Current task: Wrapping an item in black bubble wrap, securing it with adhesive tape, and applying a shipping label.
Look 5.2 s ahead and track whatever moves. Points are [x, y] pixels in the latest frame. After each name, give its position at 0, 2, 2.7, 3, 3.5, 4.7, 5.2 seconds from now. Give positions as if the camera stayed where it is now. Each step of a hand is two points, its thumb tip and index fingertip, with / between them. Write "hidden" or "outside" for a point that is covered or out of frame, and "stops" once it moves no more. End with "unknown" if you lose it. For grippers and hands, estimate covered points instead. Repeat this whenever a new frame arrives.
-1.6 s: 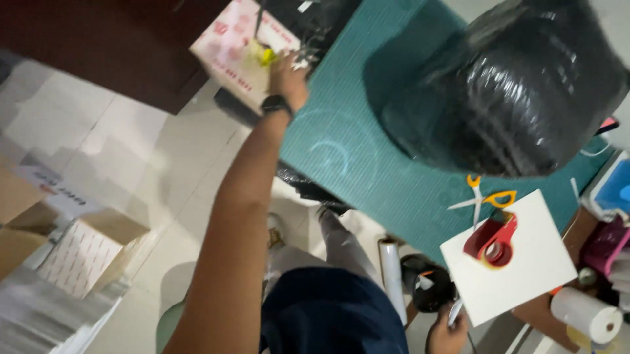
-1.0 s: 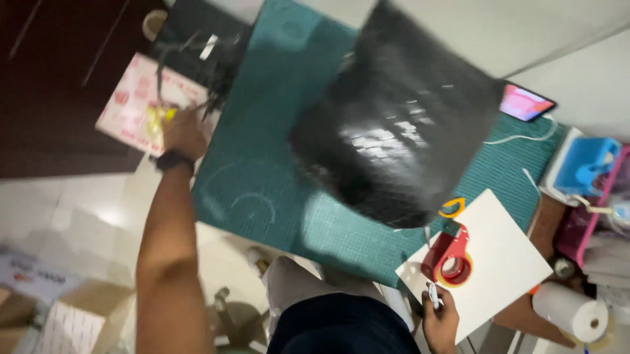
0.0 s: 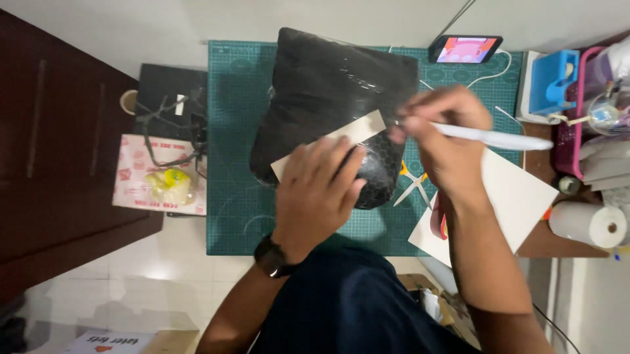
white pen: [477, 136] [392, 110] [390, 112] [389, 112] [401, 116] [404, 111] [420, 83]
long white paper strip: [330, 144] [312, 153] [313, 156] [313, 157] [313, 155] [318, 153] [322, 146]
right hand: [406, 119]/[423, 117] [349, 111]/[373, 130] [351, 110]/[376, 131] [351, 108]/[376, 130] [362, 109]/[385, 117] [365, 103]/[389, 124] [393, 83]/[408, 96]

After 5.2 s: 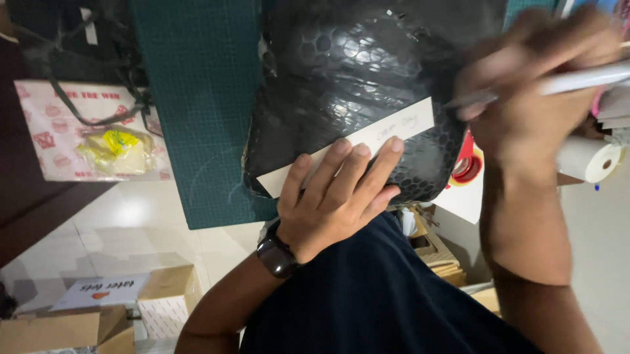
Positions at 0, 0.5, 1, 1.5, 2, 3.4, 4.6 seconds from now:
white pen: [556, 85] [409, 130] [379, 131] stops
long white paper strip: [345, 146] [616, 260] [478, 220] [426, 288] [547, 266] [594, 304] [457, 200]
orange-handled scissors: hidden [426, 129] [426, 129] [428, 119] [434, 111] [453, 233] [499, 155]
left hand: [400, 187]/[394, 145] [373, 185]/[355, 150] [370, 190]/[339, 174] [349, 253]/[329, 266] [424, 245]/[394, 230] [445, 222]/[441, 206] [397, 171]/[396, 165]
right hand: [483, 62]/[501, 84] [395, 136]/[399, 139] [428, 131]/[408, 116] [441, 114]/[431, 91] [455, 109]/[439, 92] [448, 262]/[436, 222] [494, 167]/[502, 161]

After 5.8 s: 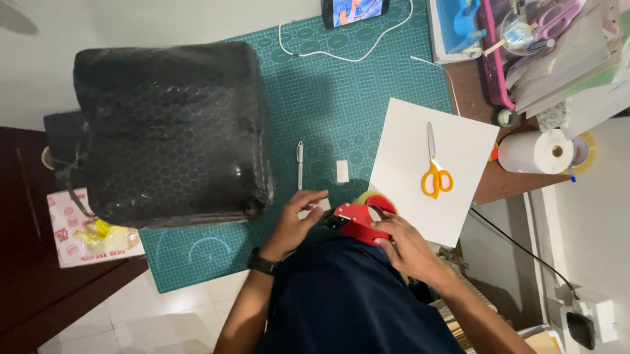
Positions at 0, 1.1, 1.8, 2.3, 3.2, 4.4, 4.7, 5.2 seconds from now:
red tape dispenser: [362, 219] [358, 234] [380, 220] [429, 173] [423, 178] stops
left hand: [326, 210]/[329, 194] [322, 204]/[323, 206] [355, 226]/[354, 225] [355, 218]/[356, 216] [343, 181]/[349, 176] [348, 150]/[337, 154] stops
right hand: [375, 241]/[371, 228] [370, 259]/[368, 243] [381, 248]/[385, 218] [407, 195]/[416, 169] [351, 204]/[352, 195] [344, 175]/[352, 176] stops

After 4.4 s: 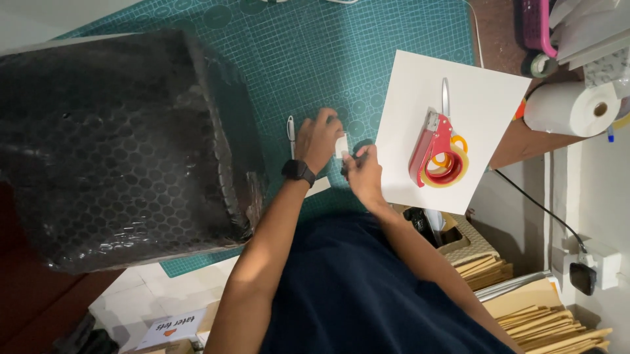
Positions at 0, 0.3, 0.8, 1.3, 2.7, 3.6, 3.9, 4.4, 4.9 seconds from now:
small handwritten paper label: [342, 146] [342, 145] [342, 146] [348, 150] [174, 240] [101, 188] [100, 189] stops
left hand: [348, 130]/[336, 135] [346, 130]/[336, 134] [346, 131]/[336, 133] [347, 137]/[342, 135] [112, 302]/[43, 330] [52, 213]/[48, 190] [67, 242]/[46, 183] [58, 228]/[44, 181] [71, 216]/[35, 188]
right hand: [345, 156]/[354, 156] [345, 154]/[356, 155] [345, 154]/[355, 153] [353, 160]/[354, 159] [213, 234]/[234, 230] [116, 199]/[102, 189] [83, 248]/[42, 198] [143, 219]/[109, 188] [146, 218]/[112, 179]

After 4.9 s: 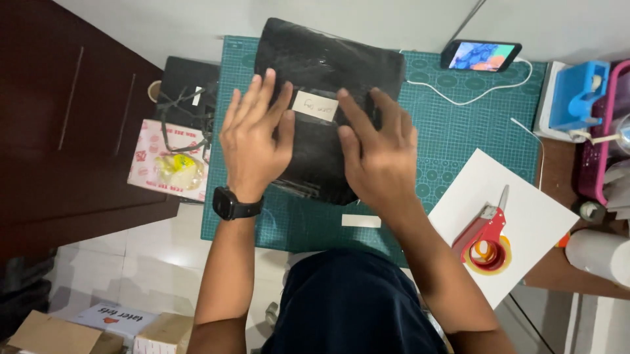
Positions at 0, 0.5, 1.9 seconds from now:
black bubble-wrapped package: [327, 110] [327, 110] [261, 174]
left hand: [291, 110]/[290, 83] [290, 113]/[285, 82] [204, 195]/[199, 185]
right hand: [348, 128]/[347, 96] [342, 133]/[350, 100] [371, 143]/[364, 133]

